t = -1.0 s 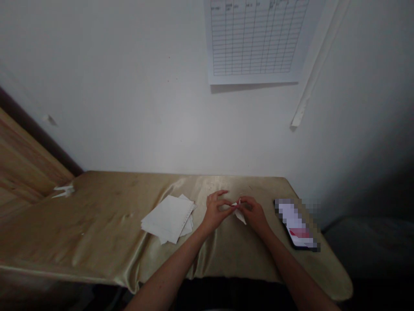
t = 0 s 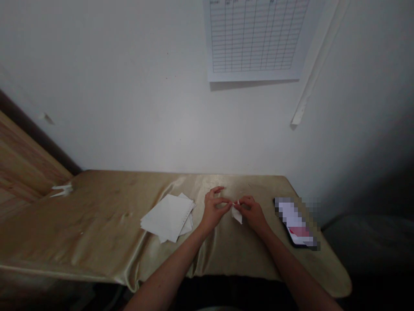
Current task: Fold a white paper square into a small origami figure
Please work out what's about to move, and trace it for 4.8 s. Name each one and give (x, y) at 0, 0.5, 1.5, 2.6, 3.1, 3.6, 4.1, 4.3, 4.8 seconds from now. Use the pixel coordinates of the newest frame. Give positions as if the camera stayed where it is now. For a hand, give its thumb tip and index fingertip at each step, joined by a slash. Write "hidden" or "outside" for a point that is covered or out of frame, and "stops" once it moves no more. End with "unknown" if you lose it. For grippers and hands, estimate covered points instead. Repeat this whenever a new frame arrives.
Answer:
white origami paper crane: (237, 213) (235, 214) (236, 215) (239, 213) (237, 212) (237, 214) (231, 203) stops
left hand: (231, 204)/(231, 203) (230, 204)/(231, 204) (231, 208)/(232, 206) (231, 203)/(231, 201) (230, 203)/(231, 202) (232, 205)/(233, 203) (226, 199)/(225, 201) (225, 199)/(225, 200) (221, 195)/(224, 190)

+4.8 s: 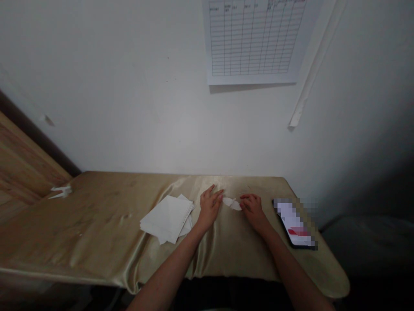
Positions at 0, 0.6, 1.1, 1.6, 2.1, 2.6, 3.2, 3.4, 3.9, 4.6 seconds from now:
left hand: (220, 197)/(223, 191) (226, 204)/(225, 205) (228, 209)/(227, 210) (227, 207)/(227, 209) (226, 205)/(225, 207) (226, 206)/(225, 207) (226, 205)/(225, 206) (226, 207)/(224, 208) (228, 206)/(226, 207) (230, 208)/(228, 207)

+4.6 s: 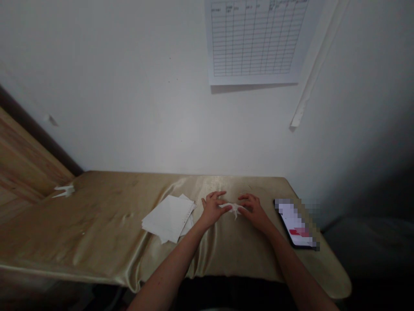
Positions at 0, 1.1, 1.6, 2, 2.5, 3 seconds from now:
white origami paper crane: (235, 208) (235, 210) (234, 209) (232, 207) (244, 191) (276, 182)
right hand: (239, 209)/(238, 210) (240, 209)/(241, 212) (241, 208)/(242, 211) (243, 207)/(244, 210) (256, 194)/(255, 196) (285, 186)/(287, 189)

